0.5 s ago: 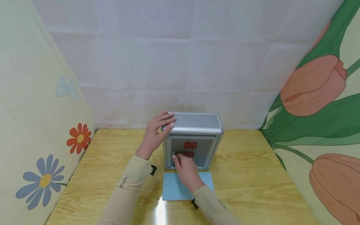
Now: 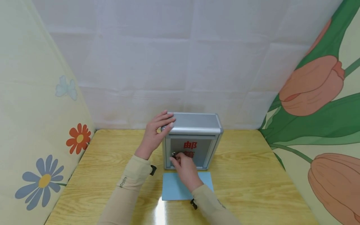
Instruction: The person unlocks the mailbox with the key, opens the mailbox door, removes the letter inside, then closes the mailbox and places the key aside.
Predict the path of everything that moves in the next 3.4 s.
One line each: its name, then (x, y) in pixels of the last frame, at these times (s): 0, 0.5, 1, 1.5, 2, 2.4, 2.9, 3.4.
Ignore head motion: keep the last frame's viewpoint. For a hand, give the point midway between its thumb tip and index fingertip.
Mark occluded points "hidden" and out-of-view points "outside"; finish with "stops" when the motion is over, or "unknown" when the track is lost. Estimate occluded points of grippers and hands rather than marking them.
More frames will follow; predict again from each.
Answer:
small keys with black heads: (174, 156) (175, 158) (175, 157) (184, 170) (212, 178) (211, 182) (210, 185) (216, 183)
right hand: (173, 160) (173, 160) (173, 161) (182, 172) (211, 182) (210, 187) (211, 190) (218, 187)

